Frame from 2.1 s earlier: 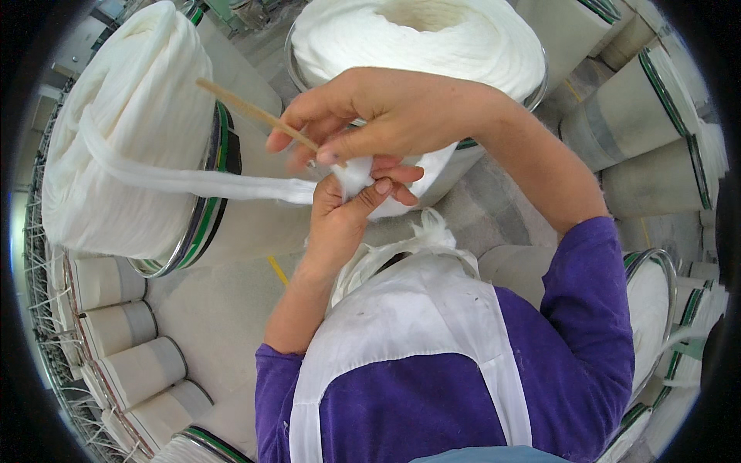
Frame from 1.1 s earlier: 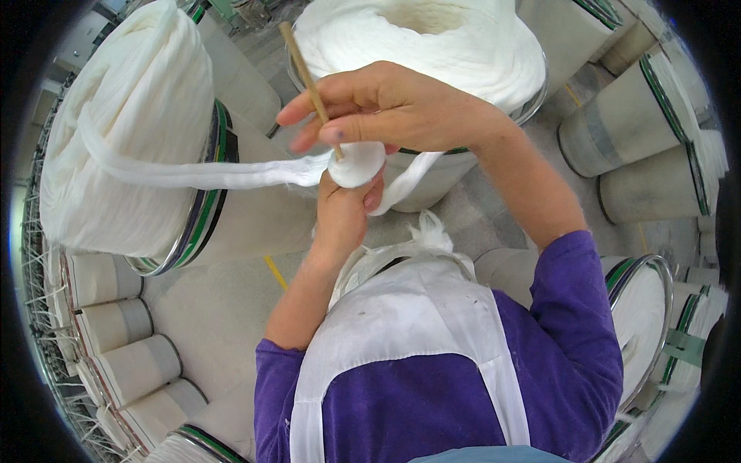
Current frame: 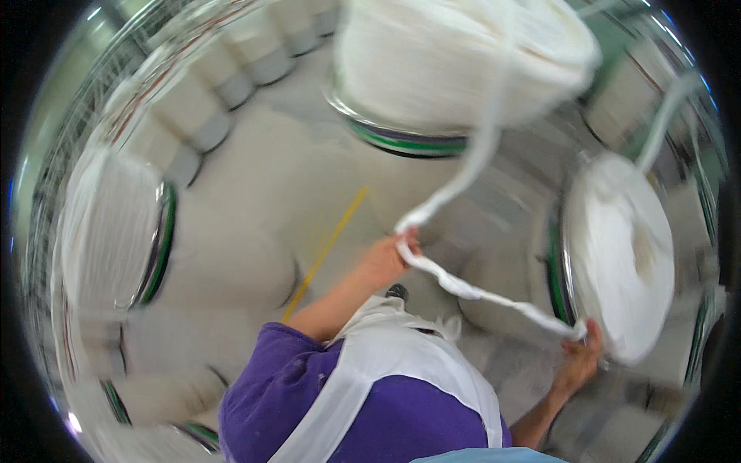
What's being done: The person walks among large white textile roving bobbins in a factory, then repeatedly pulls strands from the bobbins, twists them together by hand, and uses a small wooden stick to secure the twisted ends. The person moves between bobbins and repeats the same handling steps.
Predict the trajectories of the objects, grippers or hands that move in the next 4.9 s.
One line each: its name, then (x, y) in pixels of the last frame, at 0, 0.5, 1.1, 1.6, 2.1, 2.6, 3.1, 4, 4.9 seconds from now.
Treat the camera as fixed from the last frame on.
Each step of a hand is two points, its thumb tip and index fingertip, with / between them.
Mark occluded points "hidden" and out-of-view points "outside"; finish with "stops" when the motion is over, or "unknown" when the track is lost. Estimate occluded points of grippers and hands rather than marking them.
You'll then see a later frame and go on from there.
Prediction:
small wooden stick: hidden hidden (226, 149) (279, 109) (288, 65) hidden hidden (350, 0) (445, 6)
green-rimmed can heaped with white roving: (162, 243) (162, 243) (158, 254) (199, 200) (215, 144) (276, 90) (330, 30) outside outside
green-rimmed can with a low coil of roving: hidden hidden (442, 55) (442, 55) (442, 55) (442, 55) (442, 55) (442, 55) (556, 81)
spliced white roving strand: (423, 220) (435, 178) hidden hidden hidden hidden hidden hidden hidden
left hand: (399, 234)/(409, 230) (183, 244)/(174, 241) (159, 279)/(158, 299) (215, 192)/(211, 206) (214, 142)/(207, 146) (259, 79)/(260, 82) (334, 20)/(340, 24) outside (544, 27)/(550, 21)
right hand: (591, 340)/(582, 325) (335, 185)/(332, 189) (231, 146)/(236, 152) (281, 105)/(284, 110) (287, 66)/(290, 70) (240, 66)/(241, 71) (307, 20)/(304, 25) outside/(350, 1) (442, 3)/(433, 1)

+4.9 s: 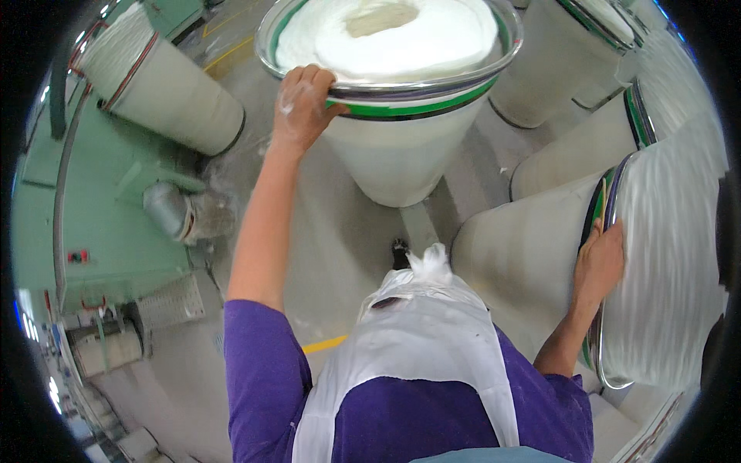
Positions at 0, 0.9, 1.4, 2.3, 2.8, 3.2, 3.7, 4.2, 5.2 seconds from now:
small wooden stick: (603, 208) (609, 199) (462, 143) hidden hidden hidden hidden hidden hidden
green-rimmed can heaped with white roving: (596, 266) (579, 230) stops
green-rimmed can with a low coil of roving: (391, 87) (361, 46) (353, 55) (351, 68) (342, 56) (340, 56) (337, 53) (340, 43) (386, 34)
short white roving tail: hidden hidden hidden hidden outside outside outside (455, 33) outside
left hand: (342, 107)/(333, 84) (356, 30)/(345, 58) (323, 36)/(337, 30) (301, 31)/(319, 26) (262, 42)/(268, 51) (295, 113)/(300, 116) (302, 54)/(313, 37) (314, 36)/(316, 34) (281, 53)/(283, 41)
right hand: (601, 224)/(619, 223) (604, 204)/(614, 211) (427, 138)/(430, 151) (318, 78)/(337, 83) (329, 24)/(338, 39) (329, 9)/(329, 17) outside (532, 96)/(533, 96) (357, 40)/(366, 46)

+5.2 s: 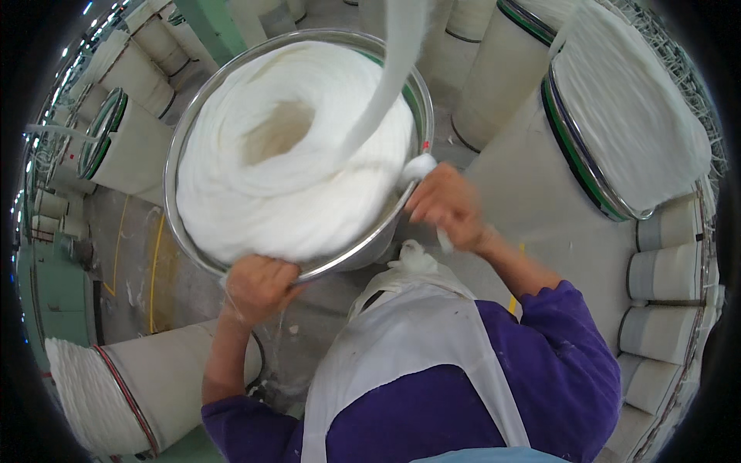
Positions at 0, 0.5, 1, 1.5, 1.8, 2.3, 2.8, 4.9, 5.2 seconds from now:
short white roving tail: (421, 179) (409, 192) (461, 204) (432, 196) (404, 181) (404, 181) (404, 181) (427, 196) (427, 194)
long white roving strand: hidden hidden hidden hidden hidden hidden (618, 21) (553, 186) (555, 186)
left hand: (303, 286)/(294, 277) (287, 252)/(274, 241) (416, 170)/(434, 176) (446, 223)/(441, 220) (539, 167)/(534, 148) (648, 119)/(647, 105) (637, 138)/(645, 118) (444, 213)/(443, 209) (442, 209)/(446, 203)
right hand: (423, 214)/(422, 208) (390, 227)/(382, 218) (448, 255)/(447, 271) (490, 278)/(485, 281) (484, 283)/(487, 281) (691, 209)/(686, 189) (614, 20)/(620, 24) (462, 218)/(455, 199) (466, 212)/(464, 191)

